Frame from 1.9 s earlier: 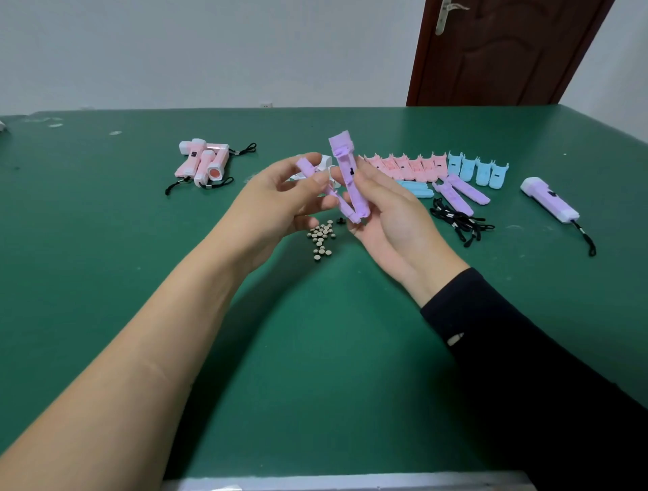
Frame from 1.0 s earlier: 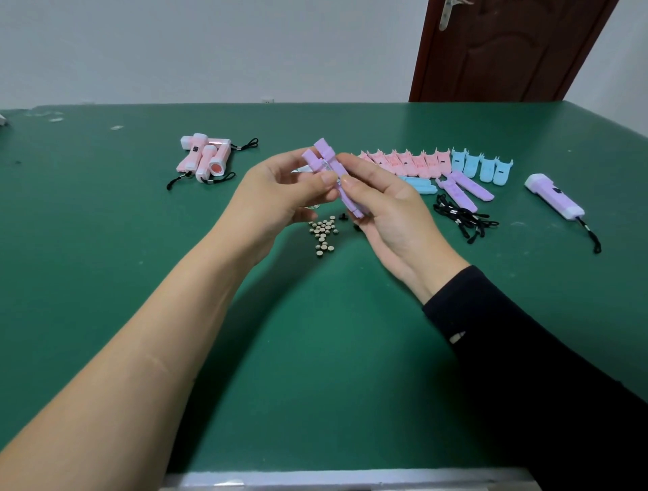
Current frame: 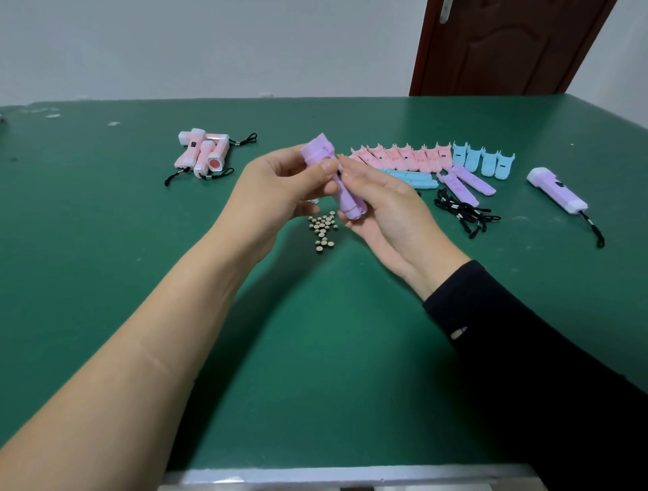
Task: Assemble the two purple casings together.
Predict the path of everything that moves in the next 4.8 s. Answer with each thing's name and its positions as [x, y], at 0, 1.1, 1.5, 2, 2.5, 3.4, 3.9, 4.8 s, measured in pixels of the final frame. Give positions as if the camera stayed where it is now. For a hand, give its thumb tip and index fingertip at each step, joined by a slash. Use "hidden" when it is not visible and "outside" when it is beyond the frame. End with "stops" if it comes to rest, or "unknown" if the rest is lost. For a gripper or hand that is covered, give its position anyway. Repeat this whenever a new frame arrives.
purple casing half with black switch: [340, 175] [337, 184] [337, 178] [350, 190] [356, 186] [353, 190] [342, 184] [334, 185]
purple casing half with LED: [333, 180] [333, 191] [334, 185] [348, 200] [351, 197] [349, 205] [342, 195] [337, 195]
left hand: [331, 163]/[339, 163] [333, 179]/[319, 162] [335, 178]/[314, 163] [329, 216]/[336, 187] [330, 204]/[337, 187] [336, 193]/[340, 209] [333, 189]/[332, 203] [326, 187]/[324, 201]
right hand: [339, 177]/[328, 161] [336, 182]/[325, 169] [339, 174]/[336, 162] [347, 185]/[348, 161] [354, 181]/[354, 159] [338, 192]/[344, 167] [342, 181]/[349, 152] [369, 164]/[368, 163]

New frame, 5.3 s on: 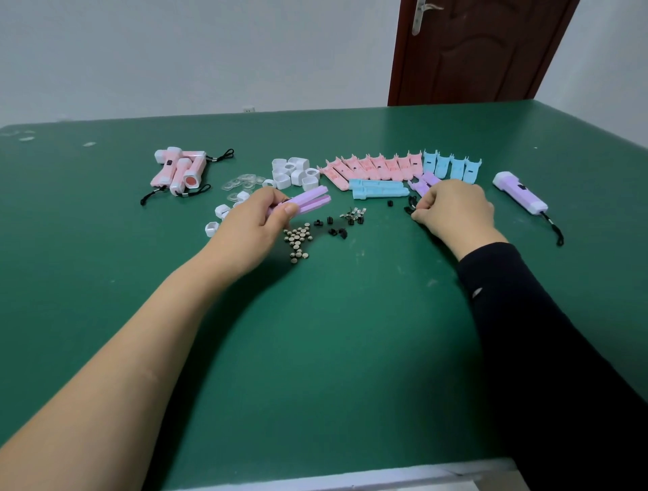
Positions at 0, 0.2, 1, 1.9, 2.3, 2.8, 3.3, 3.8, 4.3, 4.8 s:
purple casing half with black switch: [299, 199] [296, 198] [301, 193] [304, 189] [305, 184] [252, 151] [239, 146] [274, 169] [295, 184] [300, 185]
purple casing half with LED: [302, 208] [300, 206] [304, 202] [308, 198] [309, 194] [260, 159] [246, 155] [280, 177] [300, 194] [305, 195]
black wrist strap: hidden hidden [360, 207] [340, 207] [340, 205] [388, 181] [434, 157] [380, 174] [341, 178] [342, 180]
left hand: [289, 201]/[288, 213] [289, 200]/[286, 210] [294, 196]/[292, 212] [301, 189]/[300, 203] [299, 185]/[299, 201] [248, 154]/[255, 170] [231, 149]/[238, 164] [269, 170]/[270, 183] [291, 185]/[289, 196] [293, 186]/[291, 195]
right hand: [417, 209]/[419, 211] [415, 209]/[414, 204] [346, 187]/[331, 183] [324, 185]/[320, 178] [326, 187]/[320, 174] [409, 147]/[406, 129] [427, 145]/[431, 141] [372, 169]/[377, 161] [346, 181]/[339, 176] [350, 180]/[339, 175]

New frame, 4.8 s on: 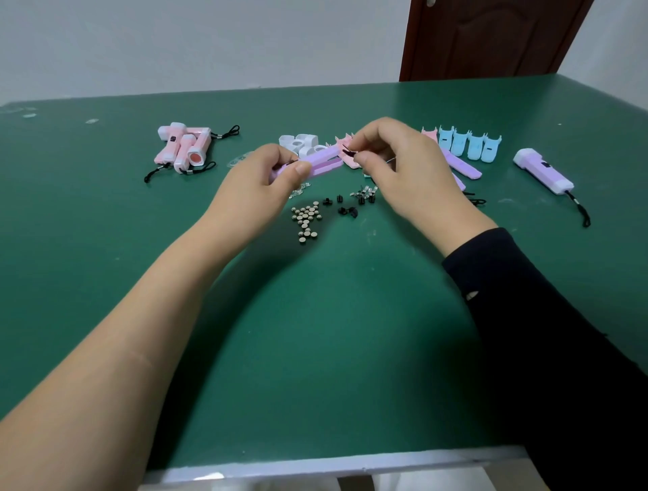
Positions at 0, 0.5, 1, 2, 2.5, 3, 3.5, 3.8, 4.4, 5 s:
purple casing half with black switch: [309, 159] [312, 161] [314, 156] [306, 149] [303, 144] [313, 153] [317, 149] [321, 149] [330, 162] [328, 171]
purple casing half with LED: [314, 170] [317, 172] [318, 166] [312, 160] [309, 156] [319, 164] [324, 161] [327, 160] [332, 171] [329, 179]
black wrist strap: [354, 154] [351, 156] [348, 148] [347, 143] [357, 162] [360, 163] [384, 170] [384, 172] [377, 177] [383, 178]
left hand: [302, 160]/[300, 170] [306, 163]/[305, 176] [308, 157]/[304, 171] [305, 149]/[304, 165] [300, 144]/[301, 158] [311, 153]/[306, 160] [314, 153]/[315, 144] [315, 153]/[331, 130] [318, 166]/[340, 147] [323, 191]/[339, 146]
right hand: [362, 154]/[351, 148] [360, 146]/[365, 130] [355, 135]/[375, 127] [362, 137]/[359, 133] [349, 165]/[351, 140] [347, 145]/[354, 169] [352, 139]/[349, 143] [352, 140]/[355, 146] [354, 149]/[356, 152] [350, 149]/[359, 154]

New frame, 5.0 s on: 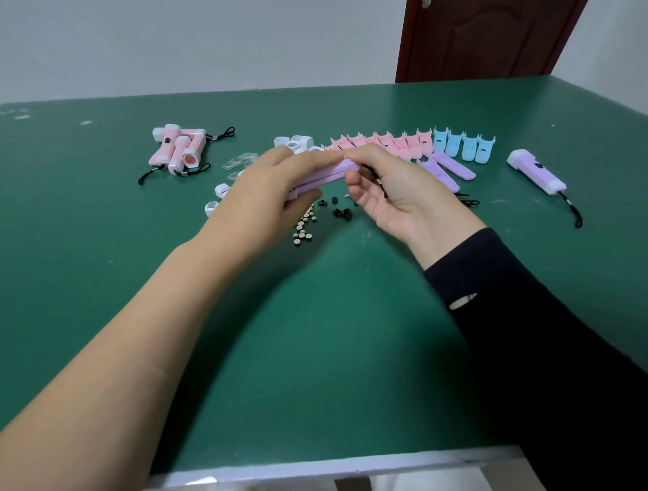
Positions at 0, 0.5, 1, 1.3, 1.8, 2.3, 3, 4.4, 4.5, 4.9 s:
purple casing half with black switch: [322, 173] [322, 179] [334, 162] [330, 163] [279, 165] [299, 180] [300, 181] [289, 158] [295, 158] [298, 171]
purple casing half with LED: [323, 181] [324, 186] [334, 170] [329, 171] [276, 171] [296, 184] [297, 185] [285, 162] [297, 151] [298, 164]
black wrist strap: [377, 180] [374, 176] [392, 179] [385, 185] [359, 212] [331, 242] [331, 243] [340, 230] [347, 178] [353, 173]
left hand: [317, 192]/[333, 148] [316, 186]/[311, 161] [305, 179]/[297, 154] [307, 172]/[303, 153] [257, 139]/[280, 147] [291, 144]/[310, 151] [299, 150]/[320, 168] [270, 131]/[288, 133] [284, 152]/[284, 137] [296, 180]/[292, 156]
right hand: [343, 151]/[352, 156] [345, 157]/[352, 164] [363, 153]/[371, 157] [359, 159]/[366, 166] [305, 182]/[307, 173] [290, 168]/[285, 194] [299, 174]/[297, 195] [301, 169]/[302, 188] [309, 167]/[314, 175] [312, 178]/[312, 157]

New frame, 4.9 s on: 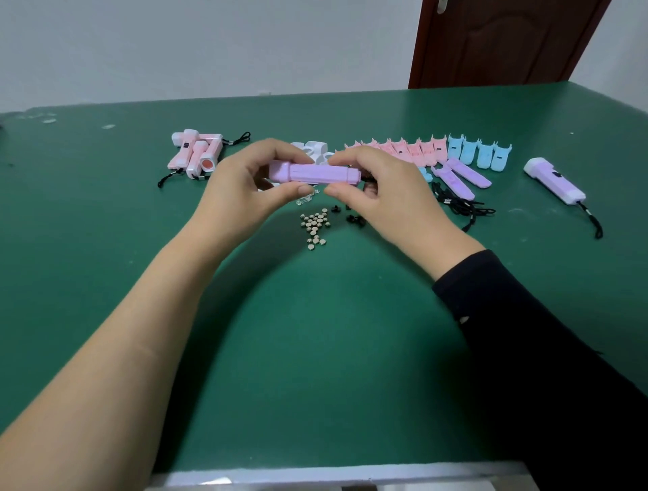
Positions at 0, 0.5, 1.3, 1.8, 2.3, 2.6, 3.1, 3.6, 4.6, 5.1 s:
purple casing half with black switch: [315, 178] [309, 180] [327, 170] [329, 162] [324, 168] [314, 161] [314, 164] [298, 193] [291, 192] [301, 192]
purple casing half with LED: [315, 171] [309, 173] [329, 163] [333, 159] [327, 162] [317, 155] [317, 159] [293, 196] [286, 194] [295, 197]
black wrist strap: [369, 180] [371, 174] [366, 193] [352, 225] [359, 233] [364, 233] [370, 241] [318, 268] [309, 267] [317, 257]
left hand: [312, 186]/[309, 163] [307, 187]/[304, 171] [317, 162]/[315, 154] [322, 152]/[319, 142] [315, 153]/[320, 155] [303, 143]/[311, 159] [306, 147]/[309, 163] [292, 151]/[318, 179] [283, 143]/[306, 175] [284, 146]/[300, 179]
right hand: [328, 185]/[328, 164] [331, 183]/[335, 172] [331, 193]/[330, 164] [328, 177]/[320, 166] [325, 178]/[320, 176] [331, 172]/[326, 193] [322, 166]/[315, 193] [295, 190]/[294, 216] [292, 192]/[271, 211] [308, 187]/[296, 220]

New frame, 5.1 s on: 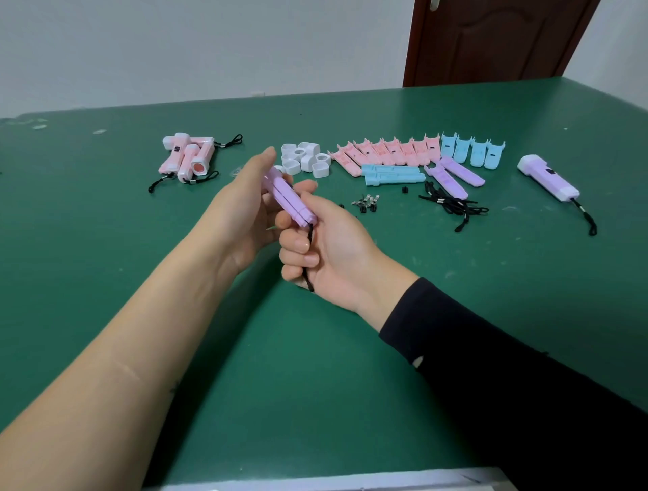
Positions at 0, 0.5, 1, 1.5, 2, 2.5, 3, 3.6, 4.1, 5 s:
purple casing half with black switch: [291, 195] [289, 199] [303, 188] [306, 174] [307, 168] [314, 178] [315, 179] [309, 183] [306, 179] [302, 181]
purple casing half with LED: [285, 200] [283, 203] [297, 191] [300, 177] [302, 170] [308, 181] [310, 182] [305, 184] [302, 180] [298, 183]
black wrist strap: [308, 261] [312, 274] [316, 267] [314, 267] [315, 259] [313, 267] [312, 263] [328, 266] [319, 264] [326, 277]
left hand: [273, 149]/[290, 182] [271, 166]/[281, 181] [266, 138]/[314, 180] [264, 134]/[312, 142] [265, 129]/[317, 138] [288, 135]/[322, 159] [291, 137]/[326, 162] [309, 157]/[336, 185] [307, 167]/[329, 177] [295, 151]/[325, 178]
right hand: [297, 190]/[286, 224] [293, 186]/[295, 226] [304, 176]/[293, 205] [309, 165]/[292, 194] [314, 156]/[297, 190] [312, 168]/[300, 202] [313, 163]/[301, 200] [312, 169]/[300, 209] [300, 185]/[284, 198] [294, 190]/[286, 212]

